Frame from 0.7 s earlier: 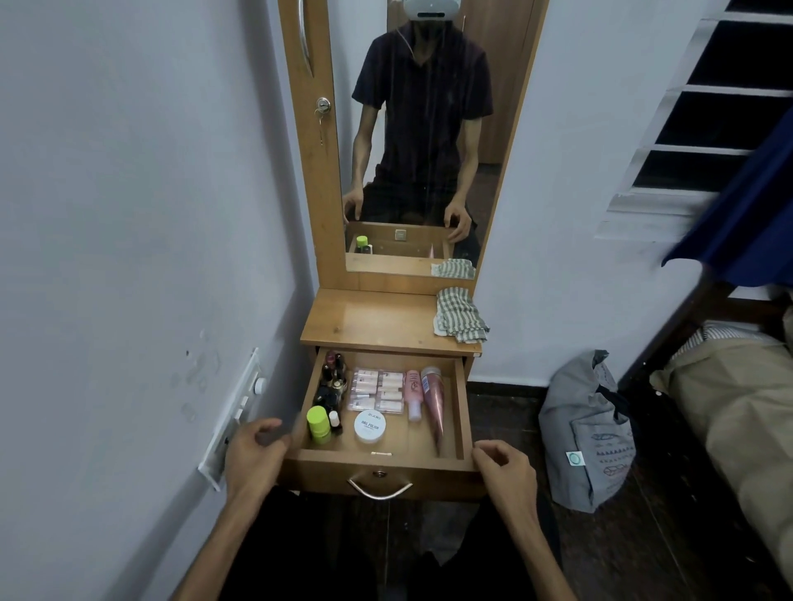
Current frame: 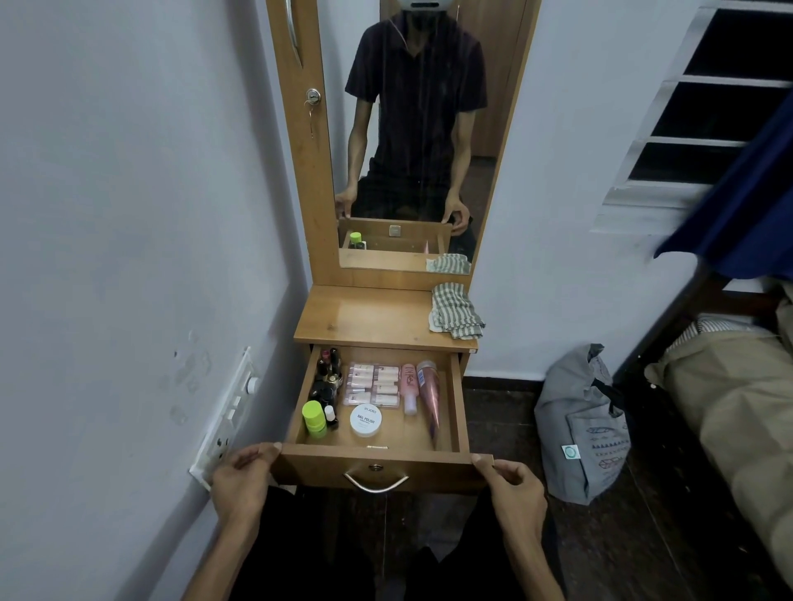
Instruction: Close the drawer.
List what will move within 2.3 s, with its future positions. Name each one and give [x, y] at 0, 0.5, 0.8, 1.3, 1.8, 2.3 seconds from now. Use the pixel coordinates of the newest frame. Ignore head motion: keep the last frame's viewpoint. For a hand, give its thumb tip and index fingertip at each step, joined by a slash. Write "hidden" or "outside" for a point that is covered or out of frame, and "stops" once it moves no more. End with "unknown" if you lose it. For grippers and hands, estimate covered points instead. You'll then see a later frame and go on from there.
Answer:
wooden drawer with metal handle: [377, 466] [379, 437] [383, 412] [384, 376] [386, 358] [384, 357]
left hand: [274, 446]/[269, 446] [282, 416]/[277, 417] [294, 392]/[286, 394] [305, 362]/[302, 365] [308, 330]/[317, 333] [321, 330]/[327, 336]
right hand: [477, 456]/[488, 464] [473, 424]/[484, 435] [469, 400]/[475, 419] [462, 368]/[461, 383] [465, 330]/[461, 348] [448, 329]/[453, 345]

